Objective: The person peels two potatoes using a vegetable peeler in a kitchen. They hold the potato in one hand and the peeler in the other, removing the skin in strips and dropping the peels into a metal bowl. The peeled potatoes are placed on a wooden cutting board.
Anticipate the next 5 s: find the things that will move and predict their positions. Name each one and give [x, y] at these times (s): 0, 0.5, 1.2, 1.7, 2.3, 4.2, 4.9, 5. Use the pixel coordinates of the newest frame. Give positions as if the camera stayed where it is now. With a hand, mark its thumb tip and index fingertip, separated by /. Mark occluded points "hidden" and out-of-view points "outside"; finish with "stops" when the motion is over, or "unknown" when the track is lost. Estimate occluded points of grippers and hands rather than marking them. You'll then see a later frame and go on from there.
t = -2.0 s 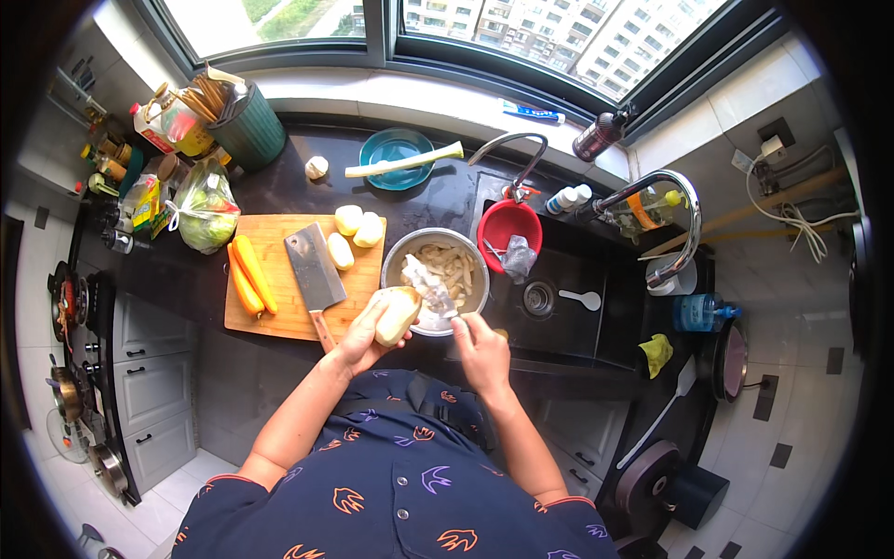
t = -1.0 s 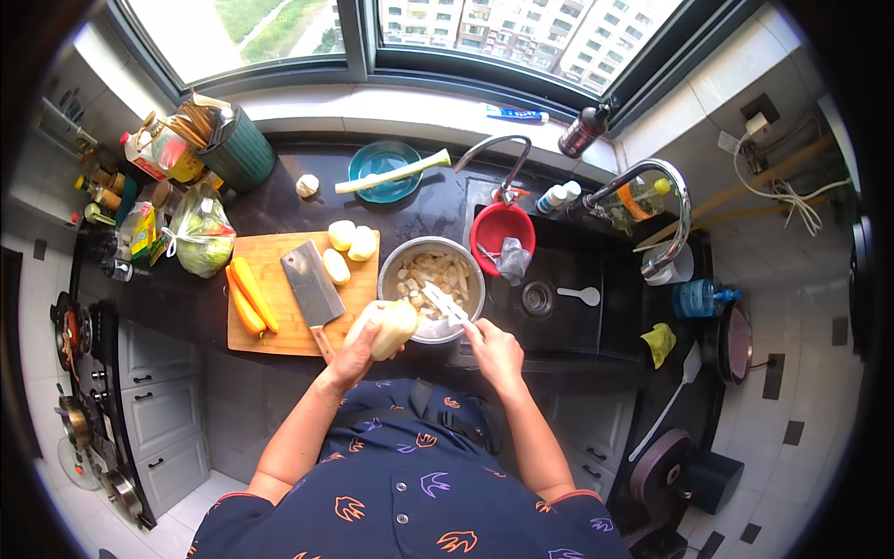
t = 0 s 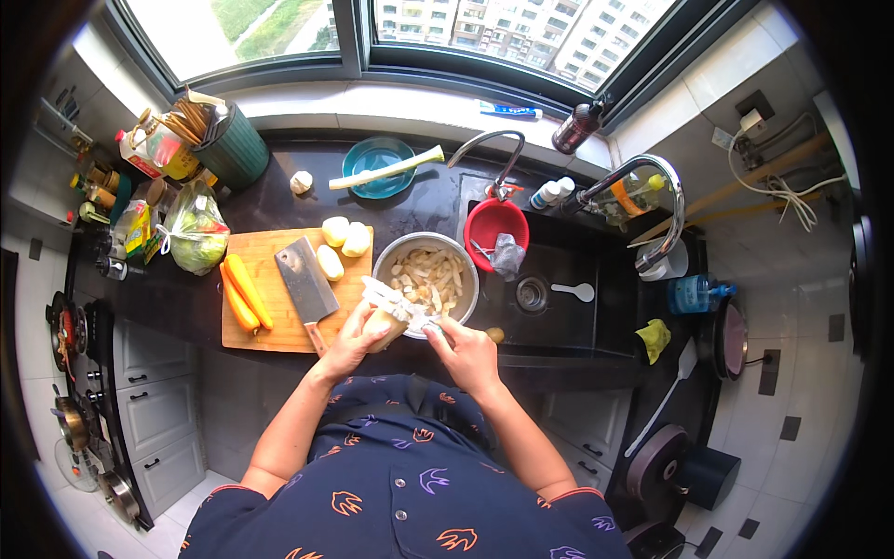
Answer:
metal vegetable peeler: [401, 306] [400, 308] [421, 301] [402, 307] [426, 281] [423, 293] [434, 289] [418, 289]
left hand: [387, 324]/[386, 296] [398, 329]/[397, 301] [390, 333]/[382, 305] [400, 335]/[386, 302] [406, 340]/[389, 302] [380, 319]/[390, 298] [393, 326]/[384, 291] [396, 331]/[385, 295]
right hand: [426, 331]/[435, 330] [425, 333]/[441, 337] [442, 325]/[452, 326] [428, 335]/[436, 327] [419, 317]/[418, 308] [443, 313]/[449, 309] [453, 322]/[457, 318] [443, 324]/[446, 316]

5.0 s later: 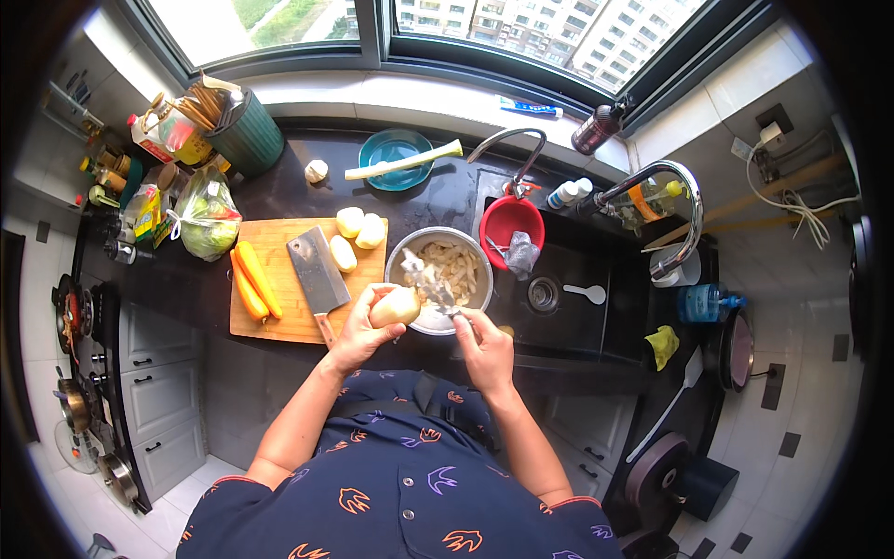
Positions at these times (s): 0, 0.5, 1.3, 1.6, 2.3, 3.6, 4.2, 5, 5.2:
metal vegetable peeler: [433, 285] [440, 291] [423, 288] [432, 288] [435, 291] [453, 284] [447, 283] [411, 296] [447, 285]
left hand: [409, 326]/[399, 289] [377, 305]/[399, 290] [380, 291]/[407, 295] [379, 297]/[407, 298] [379, 302]/[409, 309] [377, 297]/[408, 305] [382, 298]/[404, 295] stops
right hand: [457, 321]/[460, 313] [460, 326]/[466, 320] [451, 326]/[457, 313] [454, 320]/[459, 312] [459, 319]/[467, 314] [468, 316]/[475, 311] [464, 315]/[470, 310] [438, 325]/[445, 317] [462, 317]/[468, 313]

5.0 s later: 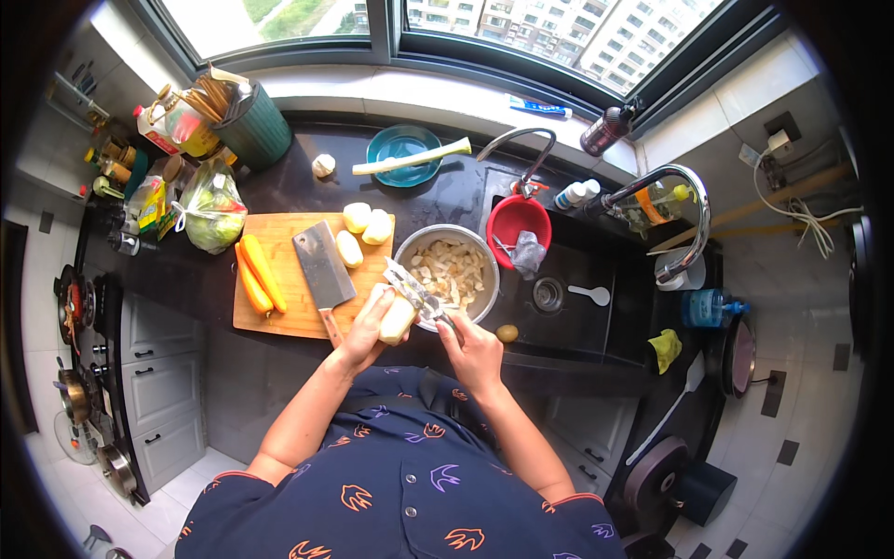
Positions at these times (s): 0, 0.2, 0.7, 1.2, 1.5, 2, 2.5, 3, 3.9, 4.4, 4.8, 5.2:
metal vegetable peeler: [416, 293] [453, 283] [436, 290] [442, 296] [444, 293] [447, 302] [465, 297] [574, 346] [543, 298] [441, 324] [460, 299] [435, 314]
large oblong potato: [398, 317] [396, 310] [393, 315] [391, 313] [364, 289] [368, 271] stops
small oval potato: [507, 333] [507, 333] [507, 333] [507, 333] [507, 333] [507, 333] [507, 333] [507, 332] [504, 325] [435, 305] [436, 320] [429, 302]
left hand: [387, 290]/[404, 291] [382, 290]/[404, 293] [378, 289]/[410, 304] [376, 289]/[402, 300] [373, 287]/[355, 275] [364, 288]/[346, 269] [438, 337]/[441, 329] [507, 338]/[502, 320] [494, 306]/[516, 306] [421, 300]/[442, 297] [409, 305]/[440, 309] [405, 293]/[438, 292]
right hand: [443, 323]/[450, 315] [467, 315]/[473, 311] [452, 320]/[460, 312] [457, 320]/[465, 315] [462, 327]/[468, 319] [463, 338]/[468, 331] [476, 341]/[482, 329] [570, 377]/[573, 371] [550, 335]/[550, 327] [473, 349]/[476, 336] [483, 313]/[492, 316] [465, 339]/[473, 333]

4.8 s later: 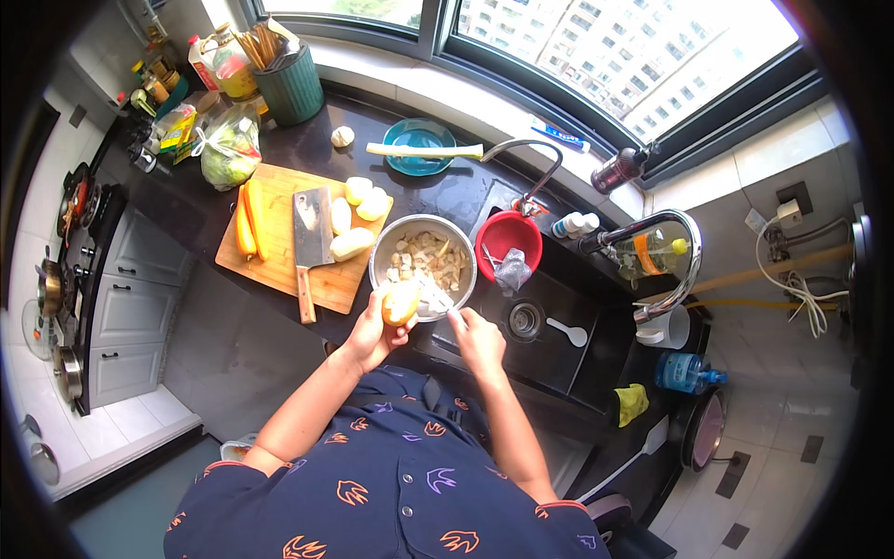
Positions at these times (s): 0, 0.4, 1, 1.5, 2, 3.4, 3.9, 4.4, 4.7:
metal vegetable peeler: [433, 292] [402, 294] [445, 282] [458, 290] [450, 290] [410, 290] [422, 286] [428, 282] [414, 289]
left hand: [380, 279]/[409, 292] [380, 268]/[412, 276] [385, 265]/[408, 275] [384, 269]/[410, 277] [394, 270]/[414, 277] [393, 274]/[413, 275] [396, 275]/[415, 278] [392, 274]/[416, 277] [394, 274]/[410, 267]
right hand: [451, 311]/[460, 317] [424, 325]/[434, 323] [457, 312]/[463, 317] [470, 316]/[473, 321] [461, 318]/[468, 325] [434, 323]/[444, 322] [449, 320]/[454, 322] [450, 322]/[455, 320] [436, 325]/[445, 319]

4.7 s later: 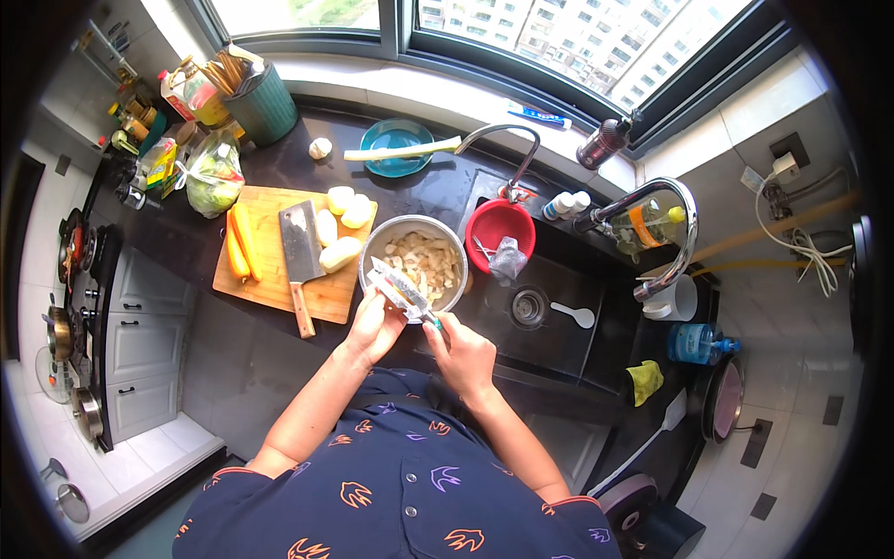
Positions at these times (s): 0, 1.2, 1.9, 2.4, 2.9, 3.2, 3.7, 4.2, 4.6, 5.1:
metal vegetable peeler: [402, 292] [405, 284] [403, 291] [401, 288] [419, 278] [401, 287] [419, 284] [397, 293] [437, 289] [395, 294]
left hand: [383, 279]/[398, 270] [373, 272]/[391, 266] [384, 280]/[407, 282] [381, 282]/[398, 280] [381, 268]/[413, 275] [381, 269]/[411, 260] [381, 278]/[406, 279] [387, 281]/[407, 284] [384, 283]/[410, 289] [377, 276]/[401, 280]
right hand: [428, 326]/[437, 319] [432, 319]/[439, 320] [435, 325]/[443, 325] [431, 314]/[441, 319] [445, 315]/[452, 317] [428, 322]/[438, 322] [437, 315]/[452, 323] [428, 323]/[441, 324] [454, 311]/[467, 322] [421, 327]/[432, 323]

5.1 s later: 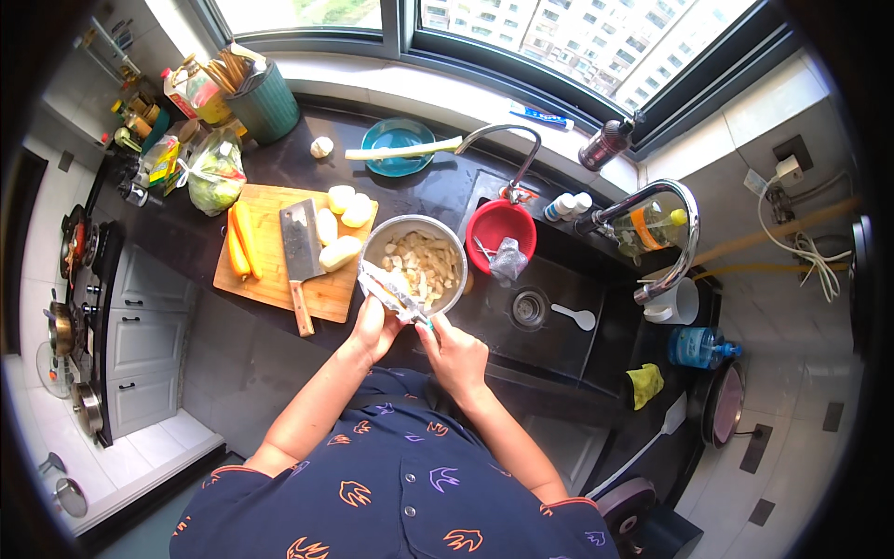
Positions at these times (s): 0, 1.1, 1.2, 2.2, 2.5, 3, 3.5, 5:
metal vegetable peeler: [395, 293] [397, 296] [401, 295] [413, 289] [414, 290] [434, 275] [419, 280] [429, 284]
right hand: [420, 327]/[432, 324] [424, 329]/[442, 338] [427, 326]/[444, 335] [439, 324]/[454, 339] [437, 318]/[454, 329] [455, 309]/[469, 326] [442, 317]/[453, 324] [450, 311]/[467, 328]

